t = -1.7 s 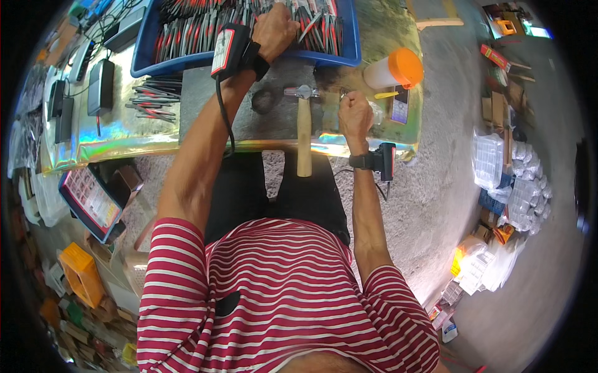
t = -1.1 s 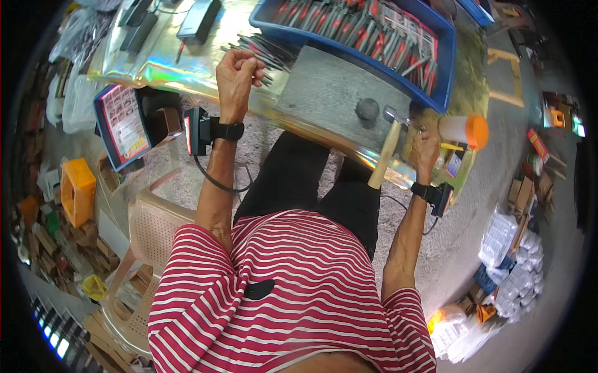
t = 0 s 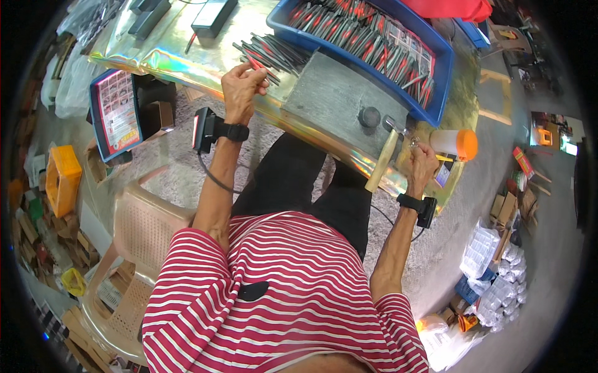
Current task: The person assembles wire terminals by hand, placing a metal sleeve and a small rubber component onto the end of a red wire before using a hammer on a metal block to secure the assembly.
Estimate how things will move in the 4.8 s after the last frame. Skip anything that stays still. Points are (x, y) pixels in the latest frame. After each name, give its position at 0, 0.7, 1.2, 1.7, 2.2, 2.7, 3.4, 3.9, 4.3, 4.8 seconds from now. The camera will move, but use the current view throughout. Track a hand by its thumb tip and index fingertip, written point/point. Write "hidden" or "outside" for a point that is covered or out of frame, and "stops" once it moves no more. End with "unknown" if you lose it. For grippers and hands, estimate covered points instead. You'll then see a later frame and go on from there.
wooden-handled hammer: (385, 155) (385, 155) (385, 155) (385, 155) (385, 155) (385, 155) (385, 154) (394, 152) (436, 154) (490, 171)
slim red and black piece: (261, 68) (344, 113) (351, 119) (349, 117) (357, 108) (368, 98) (368, 97) (379, 104) (385, 114) (386, 112)
left hand: (265, 70)/(258, 64) (352, 111)/(353, 115) (358, 117)/(367, 123) (360, 118)/(368, 118) (372, 120)/(372, 116) (373, 112)/(373, 109) (373, 111)/(371, 107) (368, 115)/(377, 109) (375, 120)/(377, 115) (376, 118)/(379, 113)
right hand: (415, 146)/(417, 144) (386, 135)/(384, 131) (387, 138)/(386, 135) (380, 138)/(385, 138) (382, 143)/(374, 128) (392, 159)/(391, 164) (374, 158)/(367, 166) (387, 161)/(381, 167) (426, 171)/(419, 174) (465, 193)/(472, 185)

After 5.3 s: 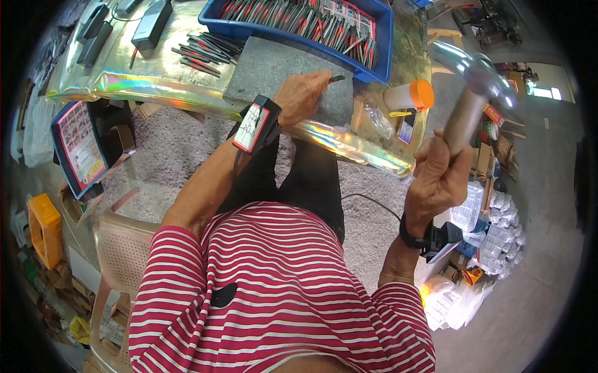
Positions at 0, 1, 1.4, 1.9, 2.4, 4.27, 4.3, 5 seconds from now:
wooden-handled hammer: (464, 117) (347, 109) stops
slim red and black piece: (332, 80) (337, 39) (365, 44) (358, 43) hidden hidden hidden hidden
left hand: (323, 88)/(324, 81) (340, 49)/(337, 47) (358, 53)/(353, 50) (357, 47)/(350, 43) (356, 47)/(359, 43) (203, 70)/(184, 61) (204, 69)/(183, 62) (235, 73)/(238, 66)
right hand: (429, 138)/(436, 134) (334, 121)/(338, 108) (341, 128)/(344, 116) (370, 120)/(366, 116) (365, 111)/(364, 114) (363, 112)/(363, 113) (363, 112)/(363, 113) (372, 111)/(373, 109)

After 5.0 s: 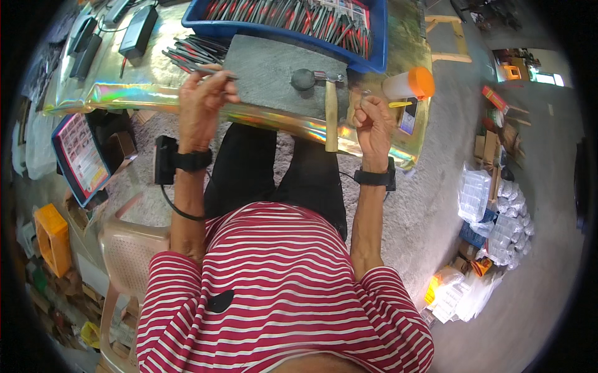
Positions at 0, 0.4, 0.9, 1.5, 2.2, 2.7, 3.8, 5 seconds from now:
wooden-handled hammer: (332, 111) (332, 111) (332, 111) (332, 111) (332, 111) (332, 111) (338, 108) (447, 114)
slim red and black piece: (211, 73) (290, 91) (305, 102) (288, 91) (287, 58) (293, 58) (315, 65) (324, 69)
left hand: (219, 74)/(222, 67) (302, 95)/(306, 91) (310, 103)/(315, 96) (311, 98)/(317, 96) (301, 69)/(302, 71) (304, 69)/(303, 69) (308, 76)/(312, 71) (314, 77)/(315, 74)
right hand: (368, 102)/(369, 100) (347, 108)/(343, 108) (344, 114)/(342, 115) (331, 113)/(331, 118) (328, 99)/(322, 91) (337, 118)/(339, 126) (340, 113)/(330, 116) (415, 134)/(418, 120)

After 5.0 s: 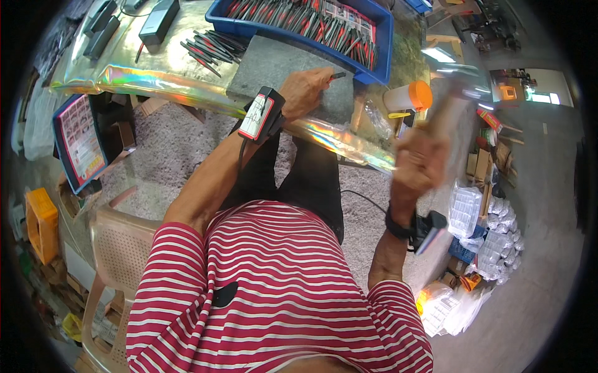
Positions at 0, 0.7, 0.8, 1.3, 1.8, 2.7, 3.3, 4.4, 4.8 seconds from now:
wooden-handled hammer: (445, 114) (340, 113) (339, 114) (334, 122) stops
slim red and black piece: (334, 76) (332, 48) (342, 33) (359, 36) hidden hidden hidden hidden hidden
slim red and black piece: hidden hidden hidden hidden hidden hidden hidden (276, 79) (294, 90)
left hand: (323, 83)/(325, 80) (333, 62)/(332, 59) (342, 52)/(338, 49) (357, 44)/(349, 42) (356, 48)/(355, 40) (205, 70)/(204, 63) (213, 63)/(200, 56) (277, 79)/(289, 75) (292, 91)/(304, 89)
right hand: (416, 135)/(418, 123) (336, 123)/(323, 131) (332, 124)/(319, 133) (363, 126)/(357, 128) (356, 116)/(355, 115) (355, 111)/(356, 110) (360, 112)/(361, 117) (325, 110)/(320, 100) (332, 115)/(329, 104)

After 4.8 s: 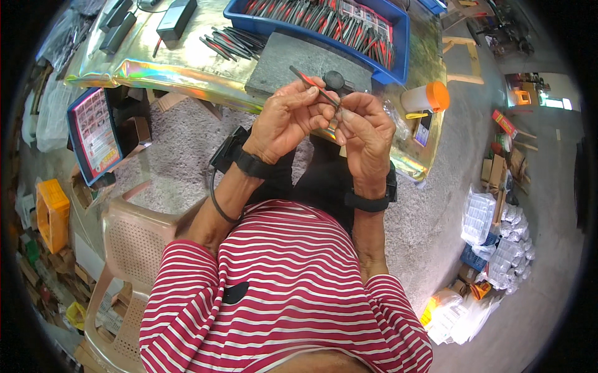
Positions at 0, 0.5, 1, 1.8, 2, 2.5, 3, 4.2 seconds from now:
wooden-handled hammer: (344, 149) (344, 149) (344, 149) (344, 149) (344, 149) (353, 117) (393, 101) (395, 109)
slim red and black piece: (313, 86) (315, 78) (316, 77) (326, 61) (325, 60) (331, 64) (346, 76) (348, 77)
left hand: (310, 87)/(322, 84) (319, 87)/(326, 82) (334, 92)/(334, 90) (334, 73)/(334, 71) (334, 73)/(333, 72) (335, 76)/(334, 73) (336, 83)/(342, 77) (340, 82)/(342, 77)
right hand: (350, 111)/(348, 101) (346, 112)/(346, 103) (344, 112)/(350, 104) (365, 118)/(365, 114) (359, 130)/(351, 136) (349, 125)/(334, 129) (385, 119)/(375, 126) (386, 124)/(385, 129)

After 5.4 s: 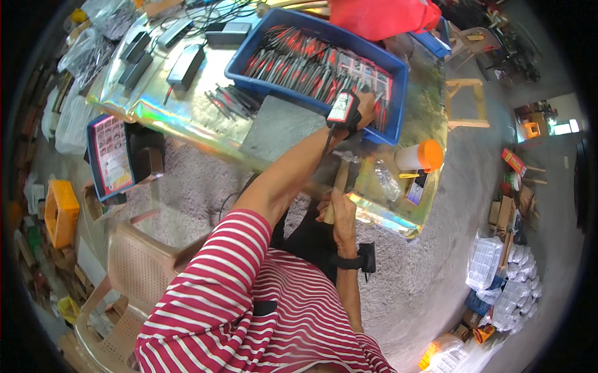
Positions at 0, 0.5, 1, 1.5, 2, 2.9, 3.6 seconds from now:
slim red and black piece: hidden hidden hidden hidden hidden (237, 110) (308, 149)
left hand: (369, 107)/(367, 107) (253, 90)/(255, 89) (231, 101)/(220, 100) (223, 99)/(214, 95) (217, 104)/(213, 97) (245, 121)/(247, 110) (310, 151)/(320, 150)
right hand: (338, 189)/(324, 198) (343, 186)/(328, 195) (356, 189)/(339, 193) (381, 182)/(379, 182) (375, 170)/(374, 170) (373, 164)/(372, 167) (332, 178)/(335, 170)

